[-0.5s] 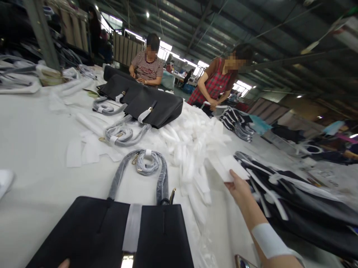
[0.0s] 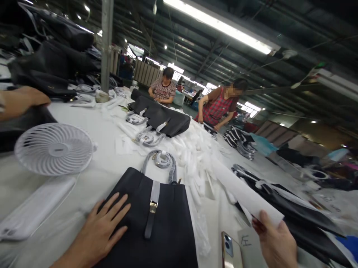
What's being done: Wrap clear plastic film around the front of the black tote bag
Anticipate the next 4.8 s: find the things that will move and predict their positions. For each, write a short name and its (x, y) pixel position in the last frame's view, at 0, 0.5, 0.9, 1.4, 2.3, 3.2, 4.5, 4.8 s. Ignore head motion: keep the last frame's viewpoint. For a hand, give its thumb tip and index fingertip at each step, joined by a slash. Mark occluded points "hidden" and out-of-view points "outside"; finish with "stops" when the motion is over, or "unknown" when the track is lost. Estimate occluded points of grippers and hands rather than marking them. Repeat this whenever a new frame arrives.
black tote bag: (151, 223) (151, 223) (151, 223) (153, 209) (152, 213) (151, 218) (149, 216) (148, 217)
white foam sheet: (246, 194) (160, 233) (57, 211) (76, 188) hidden (90, 211) (95, 210) (95, 208)
left hand: (120, 228)/(129, 208) (100, 214)/(113, 201) (75, 209)/(67, 213) (94, 176)/(85, 182) unknown
right hand: (255, 206)/(260, 207) (166, 204)/(168, 191) (115, 181)/(121, 174) (111, 199)/(110, 208) (105, 193)/(103, 187) (108, 193)/(109, 194) (107, 192)/(106, 197) (104, 192)/(102, 193)

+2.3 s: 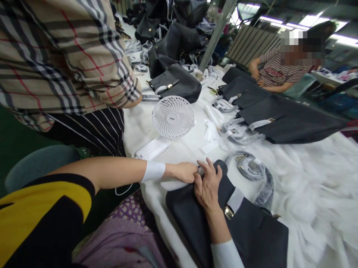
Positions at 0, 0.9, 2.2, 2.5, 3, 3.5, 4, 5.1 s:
black tote bag: (227, 222) (228, 228) (230, 227) (230, 229) (227, 245) stops
white foam sheet: hidden (189, 183) (190, 183) (189, 182) (202, 172) (201, 182) stops
right hand: (198, 174)/(197, 168) (201, 177)/(200, 178) (199, 174)/(195, 177) (196, 172)/(193, 171) (204, 171)/(202, 162) (218, 237)/(234, 220) (219, 242)/(233, 227) unknown

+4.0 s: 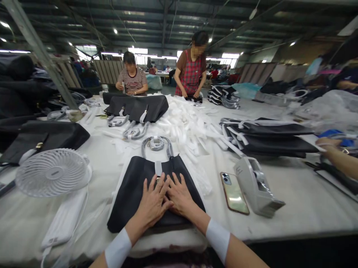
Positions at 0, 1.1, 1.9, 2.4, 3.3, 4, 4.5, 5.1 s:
clear plastic film strip: (81, 234) hidden (236, 188) (231, 185) (222, 183) (224, 180) (191, 170) (165, 183)

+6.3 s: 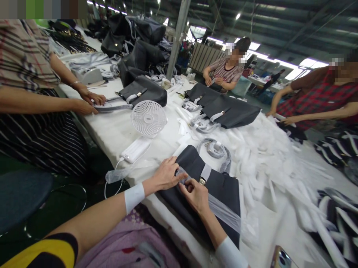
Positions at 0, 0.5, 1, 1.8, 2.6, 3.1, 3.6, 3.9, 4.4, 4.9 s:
clear plastic film strip: (215, 204) (212, 202) (214, 203) (215, 205) (214, 205) (213, 203) (209, 199) stops
left hand: (187, 176)/(180, 171) (181, 172)/(179, 170) (174, 165)/(177, 164) (144, 146)/(146, 145) (166, 154)/(162, 158) (157, 143)/(164, 142) (190, 178)/(197, 167) (195, 179)/(199, 171) (194, 182)/(197, 170) (194, 190)/(195, 176)
right hand: (180, 183)/(185, 187) (187, 176)/(187, 184) (180, 176)/(178, 167) (180, 175)/(180, 165) (180, 175)/(180, 166) (181, 175)/(180, 166) (183, 180)/(180, 176) (184, 182)/(180, 177) (196, 173)/(194, 168) (206, 174)/(206, 170)

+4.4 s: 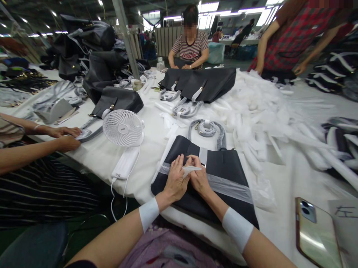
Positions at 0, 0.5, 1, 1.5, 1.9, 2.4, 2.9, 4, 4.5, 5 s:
clear plastic film strip: (210, 182) (212, 184) (202, 186) (199, 188) (199, 183) stops
left hand: (190, 172)/(190, 159) (195, 179)/(192, 165) (198, 181)/(195, 164) unknown
right hand: (190, 163)/(186, 157) (199, 159)/(199, 155) (222, 178)/(222, 170) (208, 177)/(209, 174) (211, 177)/(211, 178) (218, 185)/(213, 181) (215, 175)/(219, 174) (221, 179)/(218, 176) (220, 184)/(217, 179) (219, 183)/(222, 177)

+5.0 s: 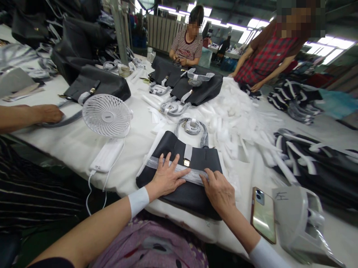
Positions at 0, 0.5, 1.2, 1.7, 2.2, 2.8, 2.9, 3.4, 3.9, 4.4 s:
clear plastic film strip: (188, 174) (190, 175) (180, 176) stops
piece of clear tape: hidden hidden hidden hidden (339, 263) outside outside outside (207, 189) (200, 179)
left hand: (186, 180)/(191, 168) (188, 182)/(192, 170) (202, 205)/(200, 183) (197, 203)/(199, 185) (197, 203)/(199, 185) (196, 203)/(199, 185) (196, 203)/(199, 185) (197, 203)/(199, 185) (202, 205)/(201, 184) (202, 204)/(202, 183)
right hand: (201, 174)/(204, 170) (198, 190)/(194, 179) (204, 194)/(198, 185) (348, 248)/(331, 252) (347, 260)/(348, 264) outside outside outside (207, 190)/(214, 202) (201, 177)/(209, 187)

